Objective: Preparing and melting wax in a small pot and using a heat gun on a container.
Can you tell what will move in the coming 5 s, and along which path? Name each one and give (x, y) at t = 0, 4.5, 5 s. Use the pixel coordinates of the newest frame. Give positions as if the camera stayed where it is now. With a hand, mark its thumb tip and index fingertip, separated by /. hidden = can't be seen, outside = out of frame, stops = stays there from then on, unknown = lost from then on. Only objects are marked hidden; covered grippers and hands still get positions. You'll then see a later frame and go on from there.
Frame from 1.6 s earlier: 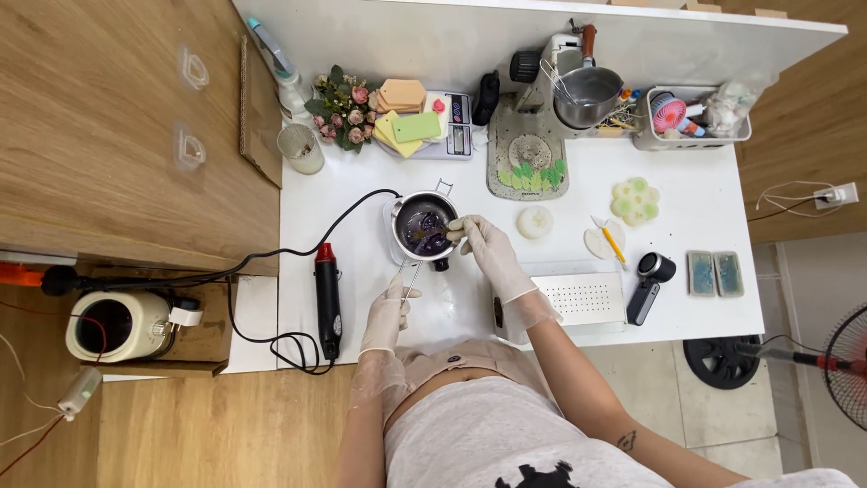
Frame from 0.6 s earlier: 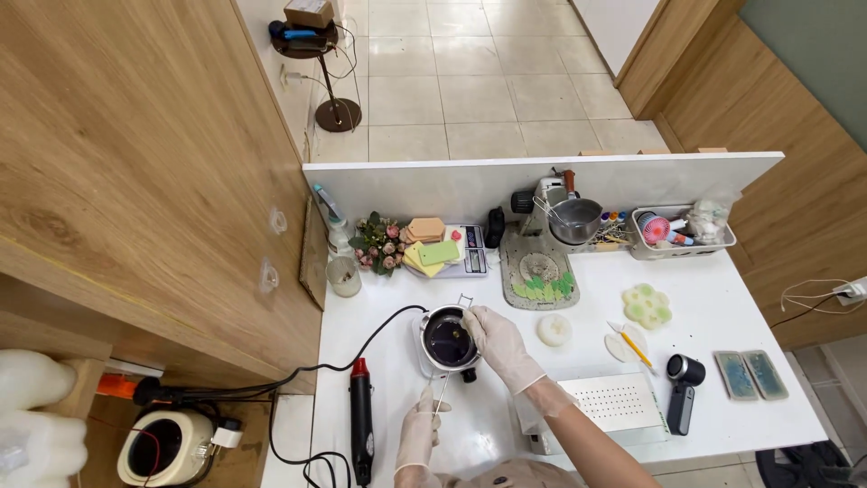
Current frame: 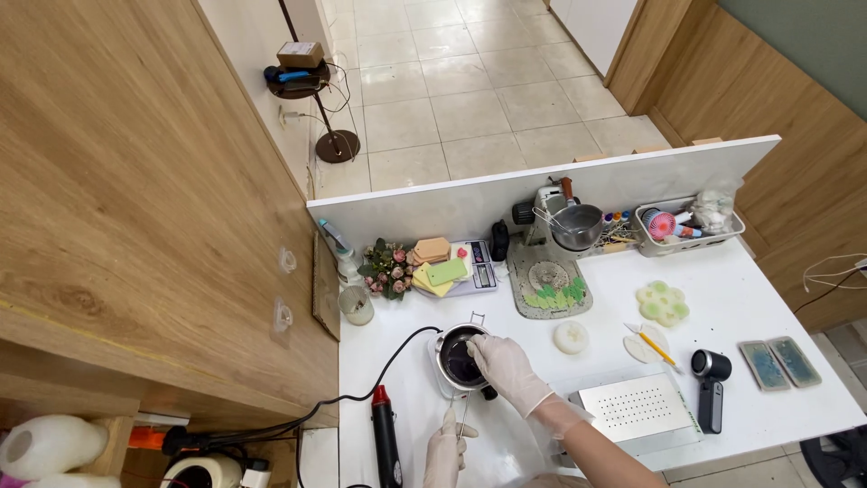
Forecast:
gold stirring spoon: (466, 347) (474, 338) (480, 335)
right hand: (470, 347)/(476, 349) (484, 327)/(481, 337) (494, 327)/(487, 336)

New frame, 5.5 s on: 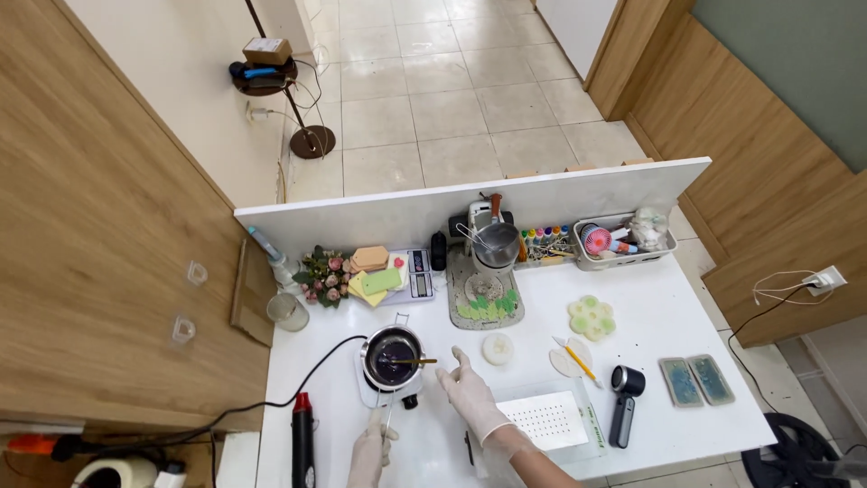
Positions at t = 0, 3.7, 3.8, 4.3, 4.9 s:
left hand: (375, 412)/(392, 438) (377, 414)/(398, 434) (384, 403)/(405, 424) stops
right hand: (439, 374)/(457, 349) (498, 380)/(483, 373) (512, 399)/(494, 391) (540, 417)/(516, 406) (529, 396)/(503, 384)

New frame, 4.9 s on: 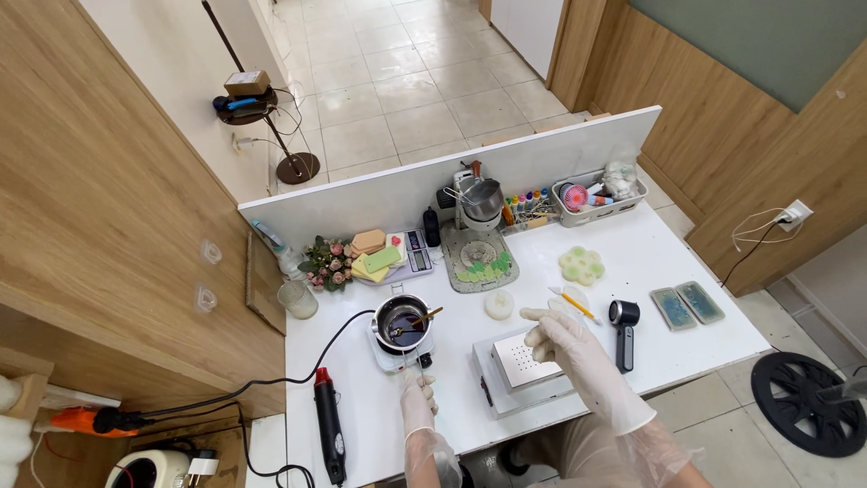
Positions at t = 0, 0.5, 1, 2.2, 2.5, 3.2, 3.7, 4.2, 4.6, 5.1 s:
gold stirring spoon: (419, 320) (419, 320) (419, 320) (423, 307) (416, 313) (410, 298) (407, 303) (405, 310) (400, 305) (403, 313)
left hand: (409, 375)/(434, 385) (417, 362)/(441, 371) (419, 357)/(444, 363) (435, 356)/(455, 354) (441, 357)/(458, 368) (442, 362)/(451, 378) stops
right hand: (547, 318)/(522, 315) (592, 271)/(570, 272) (640, 257)/(618, 255) (425, 295)/(427, 298) (415, 302)/(414, 307) (419, 288)/(414, 288) (416, 286)/(416, 293) (410, 292)/(411, 305) stops

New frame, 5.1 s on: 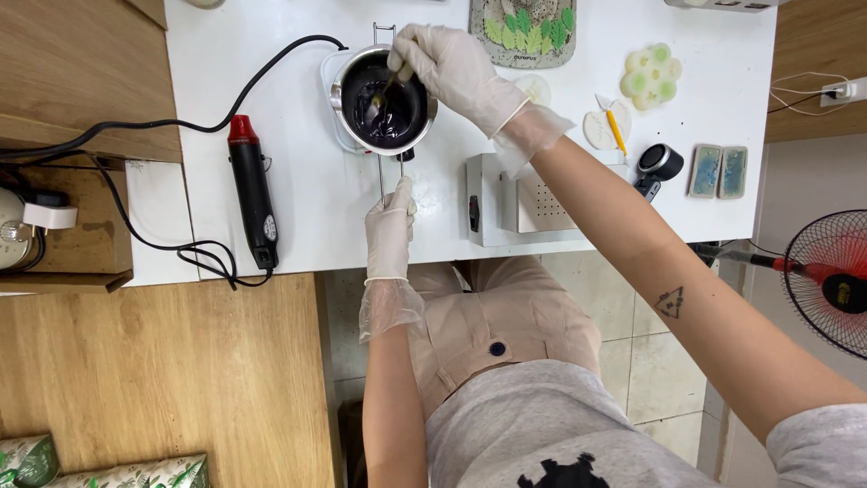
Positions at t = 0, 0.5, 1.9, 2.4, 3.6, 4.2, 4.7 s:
small steel melting pot with wire handle: (383, 102) (386, 105) (375, 110) (392, 112) (350, 94) (365, 98) (355, 92)
gold stirring spoon: (385, 89) (382, 78) (381, 82) (382, 83) (371, 80) (379, 76) (363, 47)
left hand: (407, 178)/(409, 205) (408, 180)/(410, 205) (396, 186)/(400, 211) (405, 186)/(408, 214) (368, 167)/(374, 189) (379, 172)/(384, 177) (360, 185)/(355, 186)
right hand: (400, 44)/(397, 64) (387, 54)/(383, 63) (393, 57)/(383, 67) (402, 63)/(404, 64) (388, 42)/(380, 61) (394, 46)/(389, 50) (429, 77)/(438, 42)

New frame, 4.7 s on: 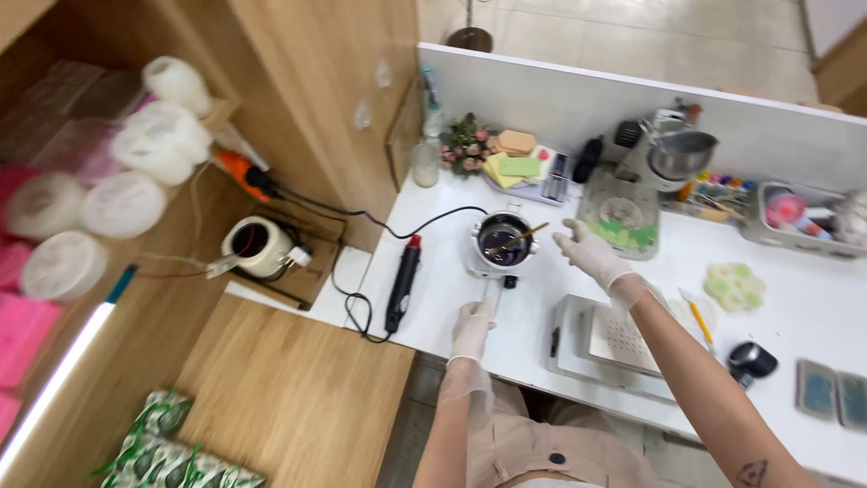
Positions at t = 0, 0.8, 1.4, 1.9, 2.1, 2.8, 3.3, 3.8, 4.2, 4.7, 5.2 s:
small steel melting pot with wire handle: (504, 241) (501, 217) stops
gray silicone tag mold: hidden hidden outside outside outside (648, 244) (607, 299) (628, 280) (628, 280) (624, 291) (619, 292)
yellow craft knife: (699, 320) (699, 320) (699, 320) (699, 320) (699, 320) (699, 320) (699, 320) (673, 272) (699, 296) (666, 326) (645, 333)
left hand: (490, 300)/(484, 305) (435, 326)/(428, 327) outside outside outside/(184, 19) (654, 276)/(664, 323) (610, 327)/(613, 359) (623, 339)/(619, 354) (621, 322)/(607, 296) (649, 331)/(618, 276) (635, 330)/(624, 280)
right hand: (555, 236)/(565, 223) (606, 277)/(602, 270) (574, 253)/(570, 253) unknown

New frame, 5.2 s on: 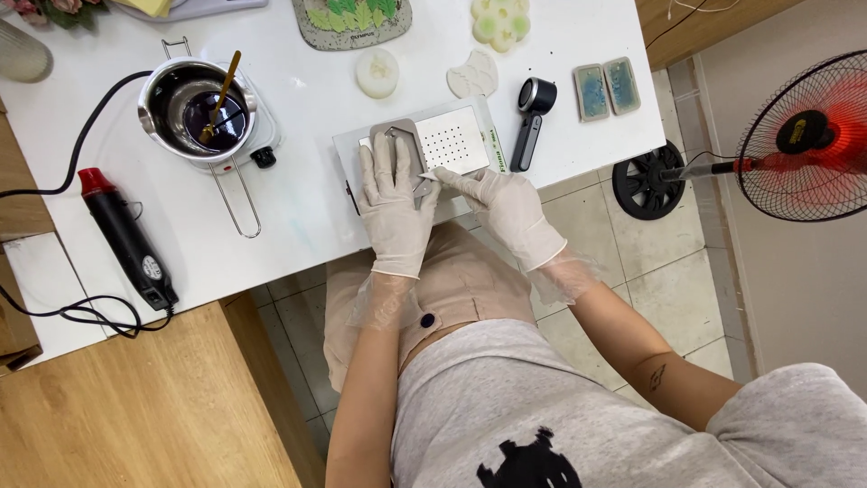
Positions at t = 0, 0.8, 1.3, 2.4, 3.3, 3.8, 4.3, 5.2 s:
gray silicone tag mold: (400, 159) (398, 159) (398, 159) (396, 166) (181, 125) (175, 137) (176, 141) (188, 145)
yellow craft knife: (448, 183) (435, 178) (436, 179) (428, 174) (228, 155) (197, 164) (188, 160) (200, 156)
left hand: (437, 188)/(400, 139) (437, 185)/(398, 140) (437, 186)/(399, 143) (425, 191)/(369, 157) (169, 134)/(122, 115) (194, 152)/(173, 120) (203, 157)/(174, 121) (213, 163)/(183, 120)
right hand: (475, 201)/(438, 172) (462, 188)/(434, 164) (460, 187)/(434, 163) (452, 181)/(433, 159) (287, 149)/(258, 127) (262, 169)/(225, 143) (265, 165)/(223, 143) (265, 162)/(227, 140)

